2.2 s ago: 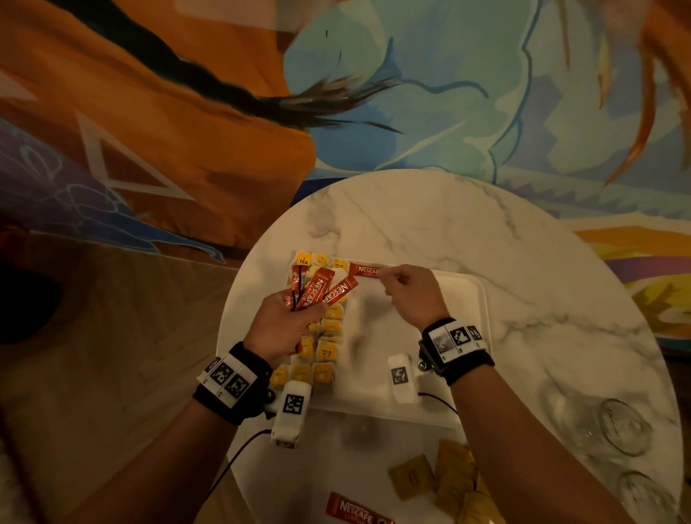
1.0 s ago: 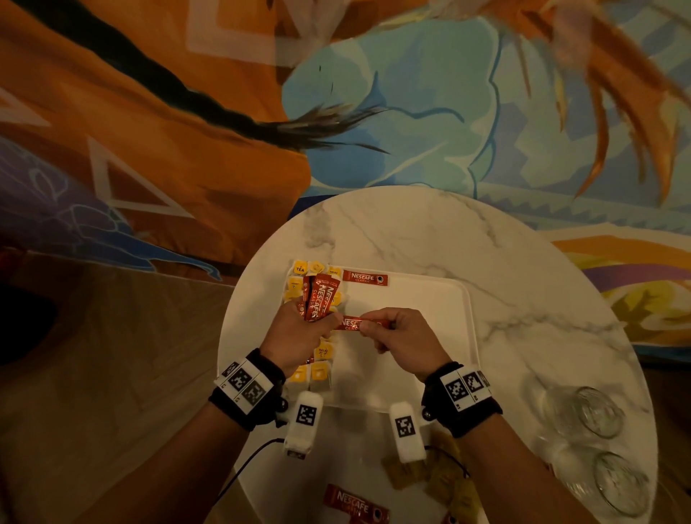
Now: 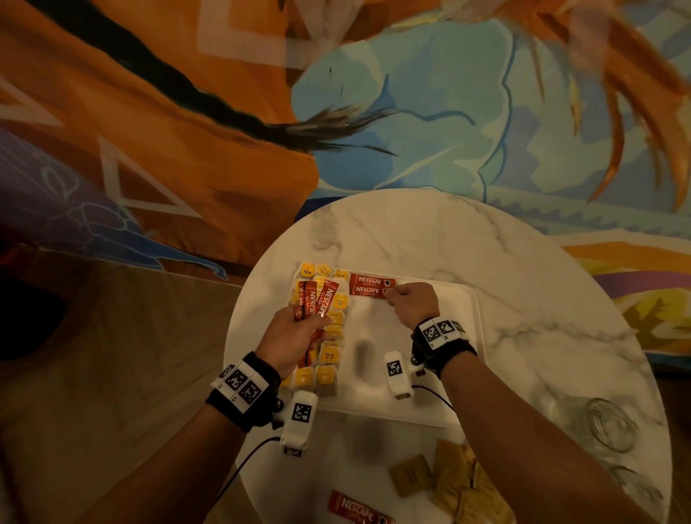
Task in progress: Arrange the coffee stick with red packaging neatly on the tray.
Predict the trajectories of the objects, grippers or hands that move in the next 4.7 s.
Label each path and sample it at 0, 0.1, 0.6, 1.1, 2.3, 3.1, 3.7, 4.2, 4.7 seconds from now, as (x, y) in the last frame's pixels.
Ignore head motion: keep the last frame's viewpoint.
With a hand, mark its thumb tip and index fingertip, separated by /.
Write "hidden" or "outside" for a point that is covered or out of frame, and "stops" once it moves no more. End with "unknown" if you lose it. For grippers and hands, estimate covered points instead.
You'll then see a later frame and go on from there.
red Nescafe coffee stick: (325, 301) (328, 302) (347, 307) (365, 313) (376, 307) stops
red Nescafe coffee stick: hidden hidden (329, 300) (329, 301) hidden hidden (368, 287) (378, 319) (380, 322)
left hand: (326, 317)/(330, 314) (323, 320)/(327, 316) (340, 321)/(340, 316) (337, 317)/(346, 313) (356, 290)/(343, 286) (358, 281)/(348, 284) (364, 293)/(372, 297) (366, 304)/(369, 314) (358, 307)/(358, 313)
right hand: (386, 289)/(385, 301) (385, 288)/(386, 298) (369, 292)/(365, 296) (366, 311)/(367, 319) (393, 303)/(395, 305) (384, 299)/(397, 300) (394, 278)/(385, 289) (389, 306)/(385, 299) (380, 333)/(374, 329)

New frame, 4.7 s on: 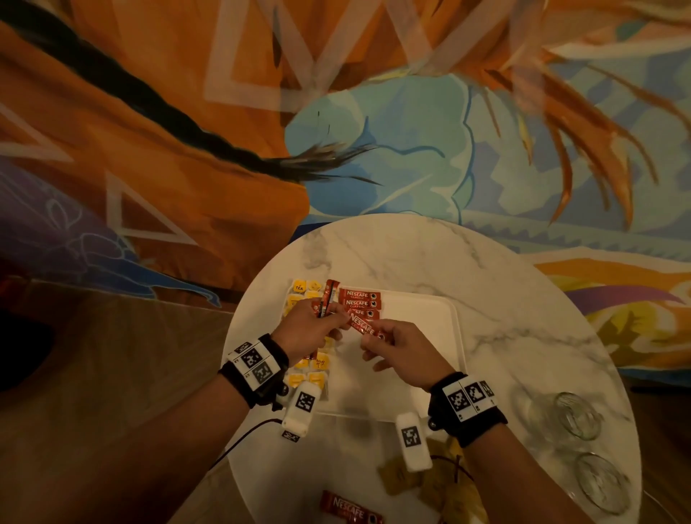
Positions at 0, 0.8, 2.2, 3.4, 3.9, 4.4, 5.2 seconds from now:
red Nescafe coffee stick: (328, 299) (311, 315) (343, 345) (360, 337) (367, 362) (356, 341) (357, 332)
red Nescafe coffee stick: hidden hidden (297, 382) (310, 347) (311, 348) (305, 343) (320, 359)
left hand: (345, 313)/(346, 319) (325, 326)/(330, 329) (330, 332)/(340, 344) (335, 345)/(337, 350) (344, 336)/(346, 342) (331, 332)/(334, 337) (325, 338)/(335, 334)
right hand: (365, 335)/(360, 333) (385, 324)/(380, 326) (365, 325)/(361, 340) (374, 330)/(372, 336) (354, 343)/(349, 342) (369, 336)/(366, 338) (369, 321)/(378, 322)

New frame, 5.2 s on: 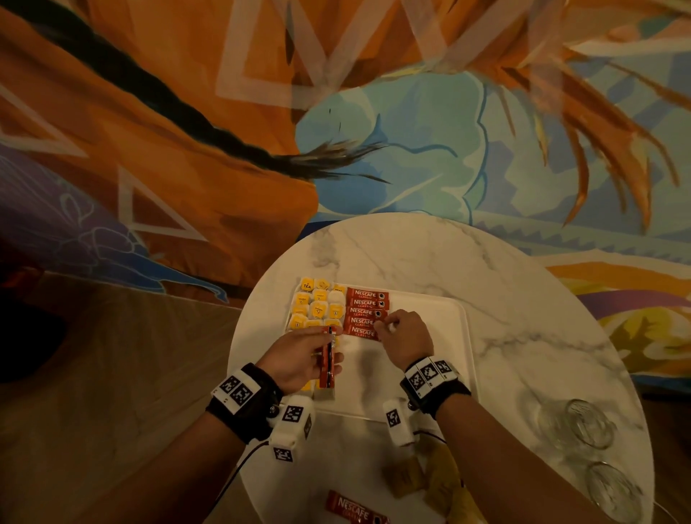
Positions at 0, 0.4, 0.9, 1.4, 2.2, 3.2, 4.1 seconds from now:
red Nescafe coffee stick: (327, 359) (360, 347) (360, 339) (368, 338) (363, 346) (368, 339) (365, 340)
red Nescafe coffee stick: (357, 509) (357, 509) (357, 509) (357, 509) (357, 509) hidden (375, 522)
left hand: (333, 337)/(343, 334) (342, 335)/(347, 329) (340, 340)/(342, 336) (329, 351)/(335, 346) (332, 356)/(337, 350) (349, 331)/(362, 333) outside/(381, 490)
right hand: (377, 321)/(385, 323) (367, 331)/(357, 352) (374, 338)/(370, 337) (395, 344)/(391, 342) (384, 341)/(386, 335) (391, 315)/(383, 306) (412, 494)/(394, 485)

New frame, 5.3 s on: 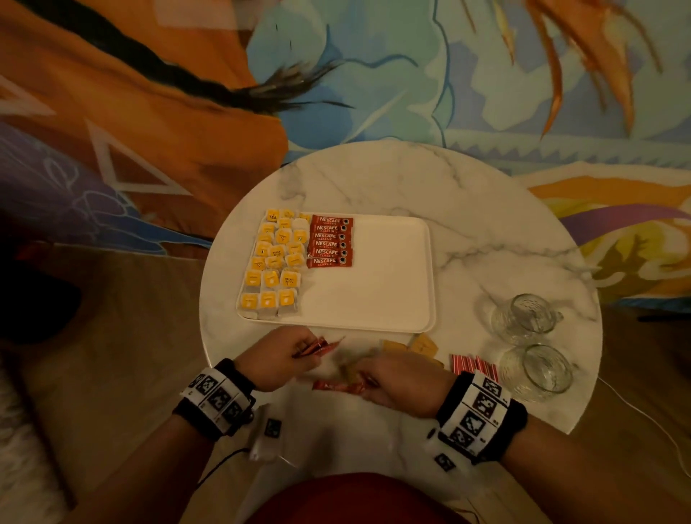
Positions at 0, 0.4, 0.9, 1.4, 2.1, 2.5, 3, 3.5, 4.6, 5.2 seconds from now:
red Nescafe coffee stick: hidden (365, 314) (330, 291) (332, 274) (319, 276) (301, 273) (307, 274) (325, 268) (320, 265) (318, 264)
red Nescafe coffee stick: hidden hidden hidden (314, 288) (289, 274) (284, 266) (274, 266) (274, 273) (296, 278) (311, 287)
red Nescafe coffee stick: (315, 348) (310, 310) (288, 273) (282, 280) (266, 264) hidden hidden hidden (271, 268) (272, 261)
left hand: (321, 360)/(314, 359) (306, 305)/(316, 311) (304, 268)/(312, 271) (309, 290)/(315, 274) (289, 272)/(296, 263) (285, 274)/(289, 276) (283, 271)/(285, 276) (285, 269)/(286, 280) (295, 280)/(297, 276) (297, 270)/(300, 264)
right hand: (359, 391)/(361, 381) (344, 322)/(351, 323) (307, 295)/(302, 300) (306, 272)/(310, 283) (311, 266)/(305, 273) (312, 273)/(296, 268) (319, 277)/(317, 270) (343, 267)/(338, 264) (323, 260)/(322, 268) (307, 279)/(297, 282)

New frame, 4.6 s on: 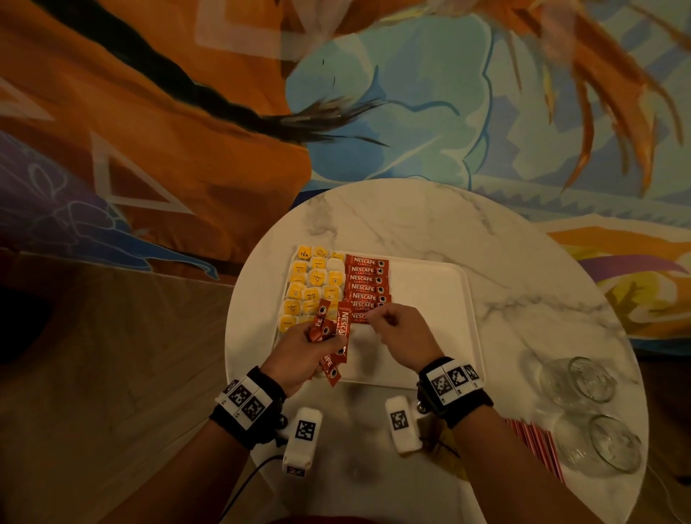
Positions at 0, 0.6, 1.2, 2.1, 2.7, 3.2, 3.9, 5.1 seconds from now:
red Nescafe coffee stick: (342, 331) (360, 343) (361, 330) stops
red Nescafe coffee stick: (328, 365) (331, 357) (332, 357) (334, 339) (365, 332) (371, 340) stops
red Nescafe coffee stick: hidden hidden hidden hidden (313, 354) (329, 348) (360, 334) hidden
red Nescafe coffee stick: (320, 321) (323, 314) (315, 318) (309, 323) (311, 324) (313, 325) (318, 325) (370, 350)
left hand: (344, 335)/(344, 329) (349, 325)/(349, 316) (341, 321)/(342, 322) (340, 336)/(343, 325) (326, 323)/(336, 325) (330, 339)/(339, 329) (336, 327)/(339, 330) (366, 348)/(365, 347)
right hand: (371, 311)/(368, 319) (358, 334)/(346, 337) (363, 338)/(363, 326) (341, 348)/(345, 339) (378, 328)/(375, 329) (369, 326)/(370, 325) (380, 330)/(379, 332) (386, 344)/(378, 342)

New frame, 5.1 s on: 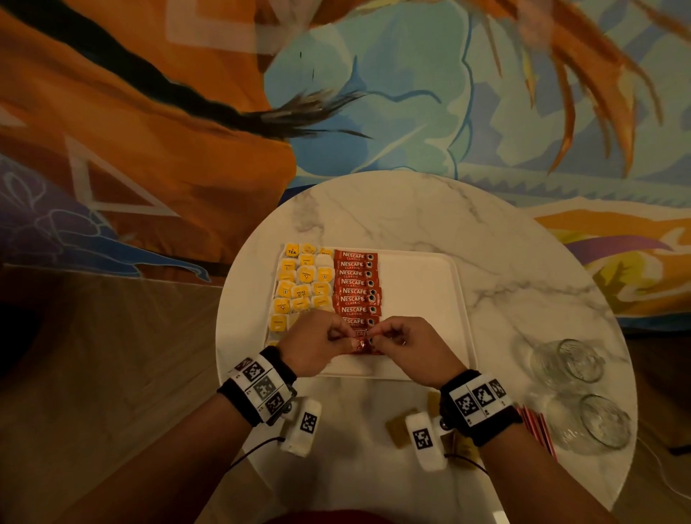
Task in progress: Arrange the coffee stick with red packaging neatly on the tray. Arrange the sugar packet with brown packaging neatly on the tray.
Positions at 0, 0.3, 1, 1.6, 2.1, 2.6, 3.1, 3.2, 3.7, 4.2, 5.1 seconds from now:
bunch of brown sugar packets: (458, 443) (458, 443) (458, 443) (458, 443) (487, 428) (500, 432) (514, 421) (519, 416) (531, 411) (544, 406) (525, 390)
brown sugar packet: (398, 431) (398, 431) (398, 431) (398, 431) (413, 435) (436, 439) (469, 446) stops
brown sugar packet: hidden hidden hidden hidden hidden hidden hidden hidden (483, 390) (473, 377) (480, 342)
left hand: (357, 342)/(356, 342) (354, 352)/(360, 350) (350, 348)/(353, 348) (378, 366)/(378, 355) (441, 429)/(439, 384) (459, 437)/(458, 418) (456, 408)/(445, 409) (454, 398)/(445, 401) (436, 386)/(437, 380) (446, 353)/(468, 362) (452, 354)/(457, 351)
right hand: (377, 338)/(369, 336) (379, 352)/(377, 352) (393, 325)/(392, 331) (411, 337)/(407, 331) (477, 410)/(470, 393) (461, 441)/(459, 410) (475, 416)/(469, 406) (474, 413)/(468, 400) (482, 391)/(479, 387) (474, 377)/(469, 375) (479, 351)/(477, 340)

